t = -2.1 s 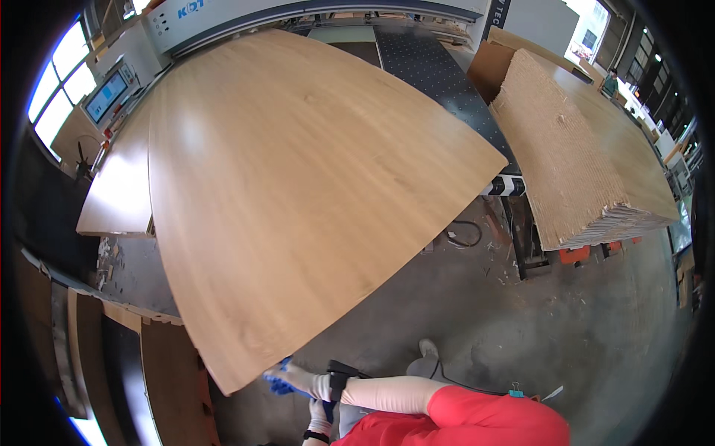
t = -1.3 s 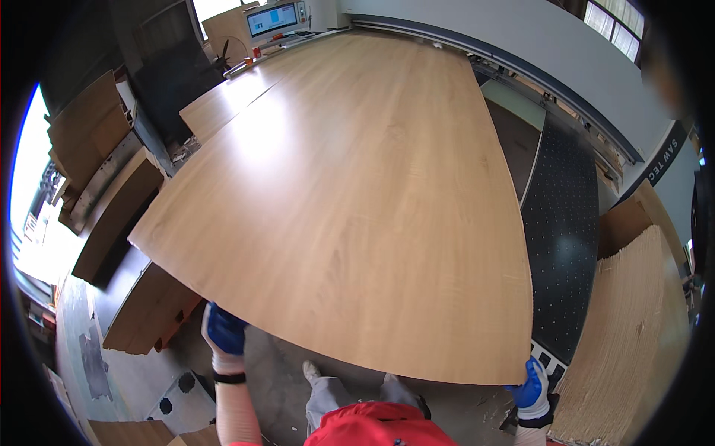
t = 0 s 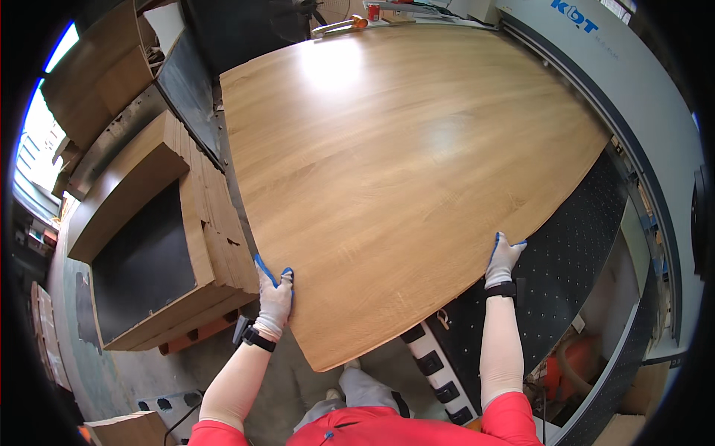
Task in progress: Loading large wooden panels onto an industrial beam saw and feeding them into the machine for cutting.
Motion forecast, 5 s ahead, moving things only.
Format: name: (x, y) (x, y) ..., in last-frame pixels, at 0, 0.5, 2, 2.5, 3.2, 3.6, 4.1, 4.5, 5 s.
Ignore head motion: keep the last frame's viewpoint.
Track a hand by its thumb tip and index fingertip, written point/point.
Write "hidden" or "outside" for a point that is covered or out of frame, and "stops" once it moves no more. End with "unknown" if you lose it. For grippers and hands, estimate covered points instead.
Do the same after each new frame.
large oak-grain wooden panel: (391, 151) (373, 151) (345, 158) (326, 178) (377, 174) (360, 148) (374, 148) (395, 131) (422, 116)
left hand: (286, 274)/(255, 258) (282, 266)/(279, 257) (268, 197)/(262, 188) (273, 239)/(264, 230) (265, 267)/(269, 266) (312, 218)/(322, 222) (315, 205)/(325, 210) (256, 190)/(270, 193) (252, 177)/(268, 172)
right hand: (500, 231)/(517, 230) (517, 227)/(526, 227) (473, 300)/(473, 302) (385, 353)/(402, 350) (411, 382)/(402, 369) (391, 361)/(387, 353) (391, 378)/(389, 383) (378, 371)/(377, 374) (347, 342)/(377, 351)

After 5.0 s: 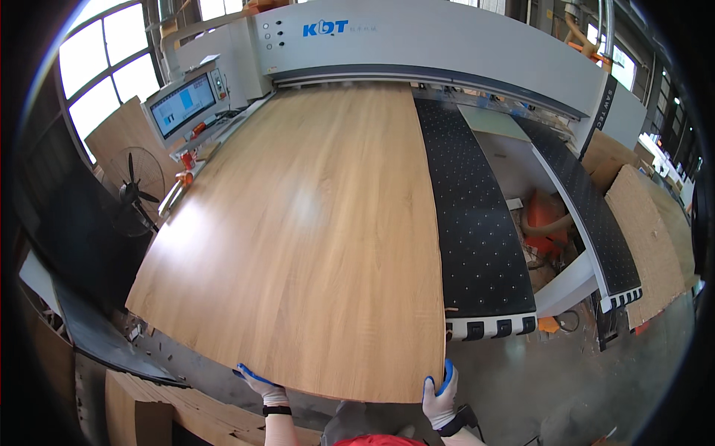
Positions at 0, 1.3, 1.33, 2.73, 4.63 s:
large oak-grain wooden panel: (318, 217) (489, 135) (489, 135) hidden hidden
left hand: (239, 367)/(244, 353) (359, 132)/(351, 116) (391, 141)/(390, 123) (641, 377)/(639, 378) unknown
right hand: (431, 379)/(450, 362) (541, 243)/(570, 227) (544, 257)/(570, 243) outside unknown

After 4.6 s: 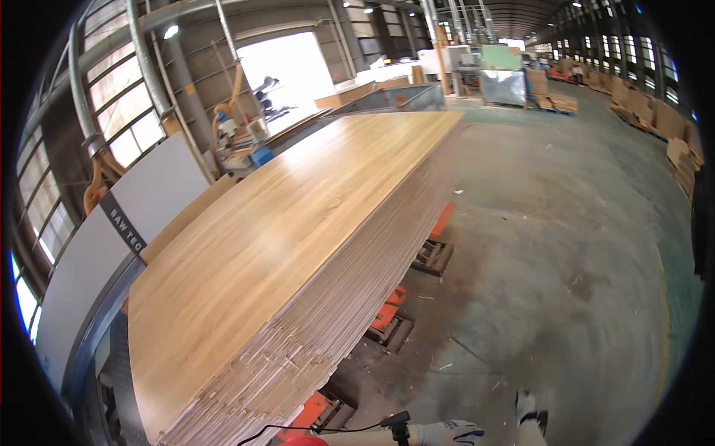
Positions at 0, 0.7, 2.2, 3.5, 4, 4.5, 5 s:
left hand: outside/(483, 433) (530, 262)/(530, 256) (374, 149)/(366, 149) (359, 141)/(345, 133) (359, 143)/(345, 133) (365, 157)/(350, 159) (360, 144)/(346, 134)
right hand: (521, 388)/(520, 389) (552, 345)/(552, 348) (393, 138)/(390, 135) (385, 144)/(382, 138) (385, 143)/(384, 135) (384, 140)/(383, 131) (384, 143)/(382, 138)

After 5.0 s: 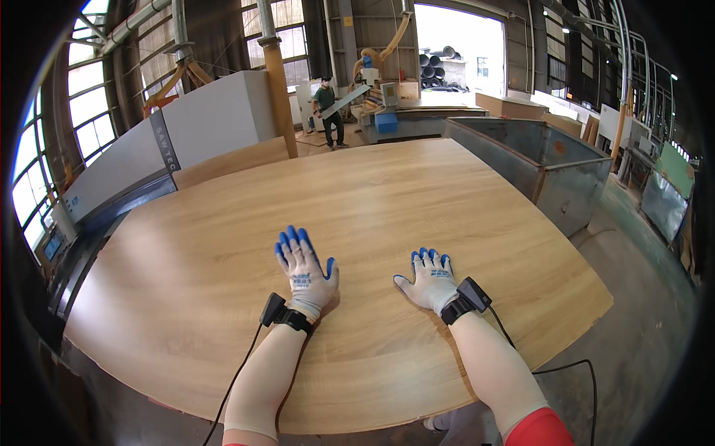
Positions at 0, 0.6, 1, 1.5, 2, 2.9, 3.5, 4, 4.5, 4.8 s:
left hand: (330, 259)/(297, 230) (350, 279)/(329, 252) (325, 251)/(284, 229) (324, 250)/(286, 228) (318, 250)/(284, 226) (340, 275)/(324, 253) (345, 274)/(332, 257) (344, 273)/(333, 256) (342, 282)/(332, 266) unknown
right hand: (400, 277)/(419, 252) (407, 262)/(431, 229) (406, 273)/(427, 246) (408, 274)/(426, 252) (409, 275)/(428, 251) (408, 257)/(431, 229) (409, 274)/(427, 253) (416, 267)/(431, 249) (419, 274)/(433, 258) (425, 277)/(439, 261)

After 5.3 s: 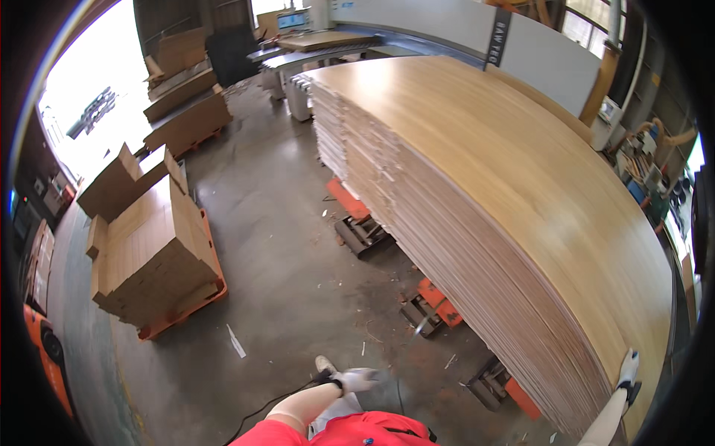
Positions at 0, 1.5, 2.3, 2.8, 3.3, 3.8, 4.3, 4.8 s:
left hand: (377, 383)/(376, 373) (221, 231)/(222, 236) (210, 166)/(213, 171) (207, 144)/(209, 146) (207, 113)/(210, 114) (217, 107)/(218, 110) (254, 66)/(255, 68) (288, 49)/(287, 54)
right hand: (631, 349)/(632, 353) (341, 76)/(350, 73) (316, 55)/(325, 50) (282, 51)/(286, 43) (279, 51)/(285, 44) (284, 49)/(290, 43) (306, 48)/(310, 52) (301, 57)/(304, 61)

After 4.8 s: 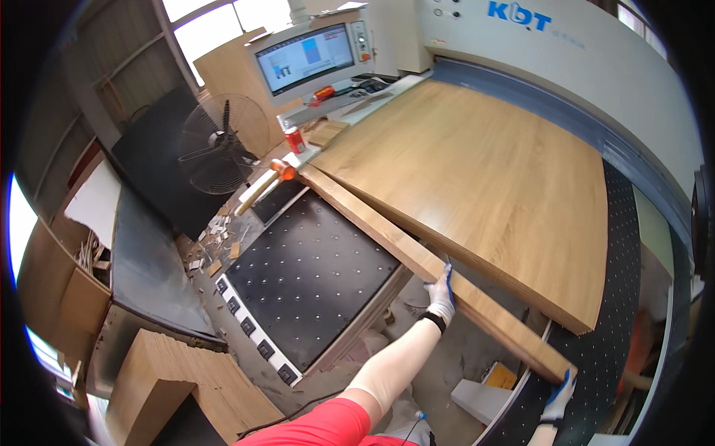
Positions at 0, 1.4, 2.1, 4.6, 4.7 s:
single thin wooden strip: hidden hidden hidden (143, 258) (140, 239)

